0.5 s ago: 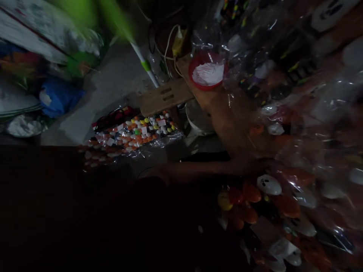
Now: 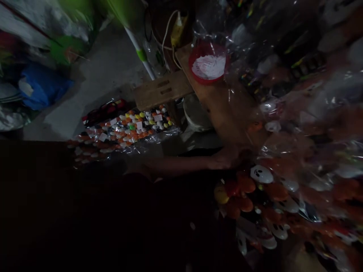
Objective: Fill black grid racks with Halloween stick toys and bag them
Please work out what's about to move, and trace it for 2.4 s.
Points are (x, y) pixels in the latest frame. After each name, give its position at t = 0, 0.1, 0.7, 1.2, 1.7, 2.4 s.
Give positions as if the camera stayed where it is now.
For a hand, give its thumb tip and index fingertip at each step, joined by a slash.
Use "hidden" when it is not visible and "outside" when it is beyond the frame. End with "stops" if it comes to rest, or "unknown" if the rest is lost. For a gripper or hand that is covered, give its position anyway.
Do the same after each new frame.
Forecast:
clear plastic bag: (306, 140) (320, 144) (311, 155) (324, 162) (332, 177) (305, 201)
rack filled with Halloween stick toys: (258, 202) (257, 206) (253, 193) (265, 197) (276, 206) (257, 222)
left hand: (245, 157)/(255, 156) (243, 160)/(256, 162) (249, 161)/(243, 150) (258, 160)/(253, 157) (265, 178)/(256, 184) (239, 201)/(230, 201)

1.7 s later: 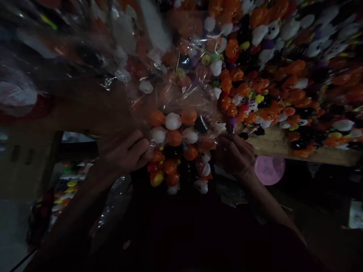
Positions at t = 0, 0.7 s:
clear plastic bag: (179, 89) (181, 128)
rack filled with Halloween stick toys: (178, 149) (177, 175)
left hand: (148, 142)/(144, 155) (142, 183)/(147, 186)
right hand: (217, 143)/(211, 140) (221, 189)/(214, 187)

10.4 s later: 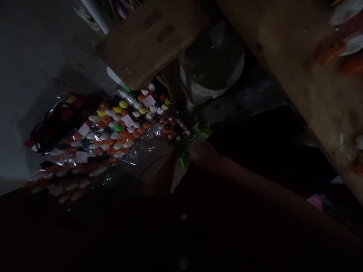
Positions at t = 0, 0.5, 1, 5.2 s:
right hand: (189, 152)/(189, 157) (264, 144)/(251, 138) (349, 208)/(338, 196) (348, 156)/outside

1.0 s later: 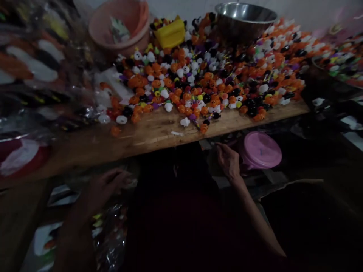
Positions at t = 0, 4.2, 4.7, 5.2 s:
orange pumpkin stick toy: hidden hidden (161, 113) (190, 114)
right hand: (217, 147)/(213, 145) (196, 123)/(193, 115) (165, 131)/(164, 131) (177, 126)/(181, 129)

